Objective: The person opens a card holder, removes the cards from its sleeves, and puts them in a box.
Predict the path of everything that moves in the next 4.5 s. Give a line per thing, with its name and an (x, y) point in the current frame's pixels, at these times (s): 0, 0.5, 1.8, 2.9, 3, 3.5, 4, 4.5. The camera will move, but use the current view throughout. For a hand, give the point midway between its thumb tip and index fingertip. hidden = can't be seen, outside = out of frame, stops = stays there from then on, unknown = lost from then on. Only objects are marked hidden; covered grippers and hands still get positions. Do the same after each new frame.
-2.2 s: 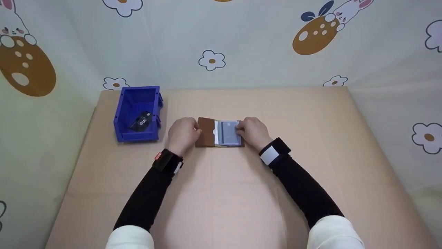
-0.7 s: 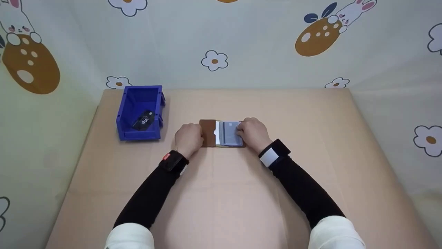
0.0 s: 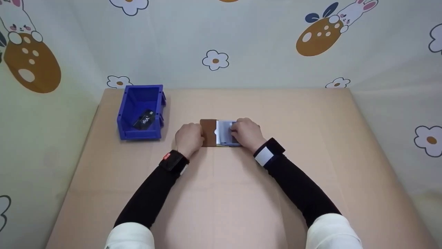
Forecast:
left hand: (198, 141) (199, 140) (215, 141) (209, 139) (208, 140) (208, 140) (199, 139) (198, 143)
right hand: (229, 134) (223, 134) (222, 135) (225, 134) (225, 134) (230, 126) (236, 128) (236, 130)

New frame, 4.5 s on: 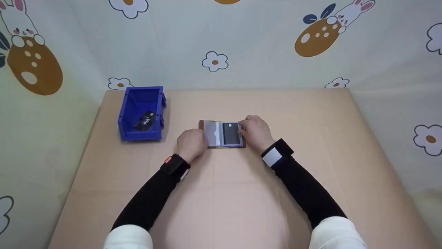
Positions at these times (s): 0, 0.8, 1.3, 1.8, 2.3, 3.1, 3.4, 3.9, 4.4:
left hand: (198, 144) (196, 143) (196, 143) (200, 135) (212, 136) (217, 139) stops

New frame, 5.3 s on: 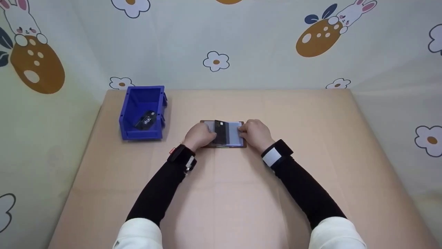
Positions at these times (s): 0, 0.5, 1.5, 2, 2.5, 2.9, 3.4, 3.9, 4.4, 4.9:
black card with chip: (220, 132) (215, 124) (158, 101) (142, 108) (146, 113) (149, 114) (146, 121) stops
left hand: (207, 137) (198, 131) (144, 111) (128, 116) (132, 121) (135, 121) (130, 118) (150, 116) (178, 120) (196, 131)

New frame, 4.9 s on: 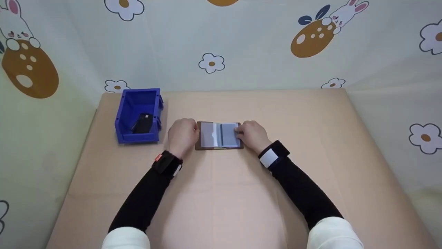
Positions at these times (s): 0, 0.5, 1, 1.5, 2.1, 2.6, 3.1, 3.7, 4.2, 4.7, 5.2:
left hand: (193, 133) (196, 137) (195, 139) (196, 138) (196, 137) (196, 137) (196, 137) (195, 137) (195, 137) (198, 137) (213, 143)
right hand: (233, 135) (233, 135) (233, 135) (233, 134) (233, 134) (233, 136) (229, 137) (224, 137) stops

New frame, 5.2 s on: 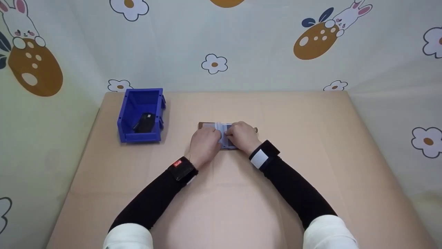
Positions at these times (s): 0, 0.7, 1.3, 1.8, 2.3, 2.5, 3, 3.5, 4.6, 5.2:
left hand: (215, 144) (219, 142) (219, 142) (219, 142) (211, 143) (206, 144) (199, 145) (197, 143) (201, 140) (213, 141)
right hand: (224, 138) (224, 140) (226, 136) (234, 132) (236, 134) stops

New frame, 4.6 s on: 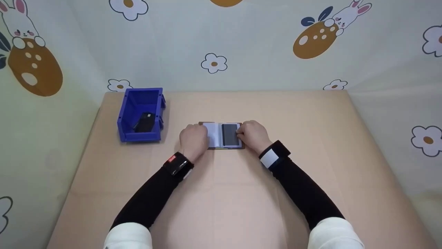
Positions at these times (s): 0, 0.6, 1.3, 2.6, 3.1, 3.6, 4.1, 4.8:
left hand: (201, 139) (213, 140) (217, 142) stops

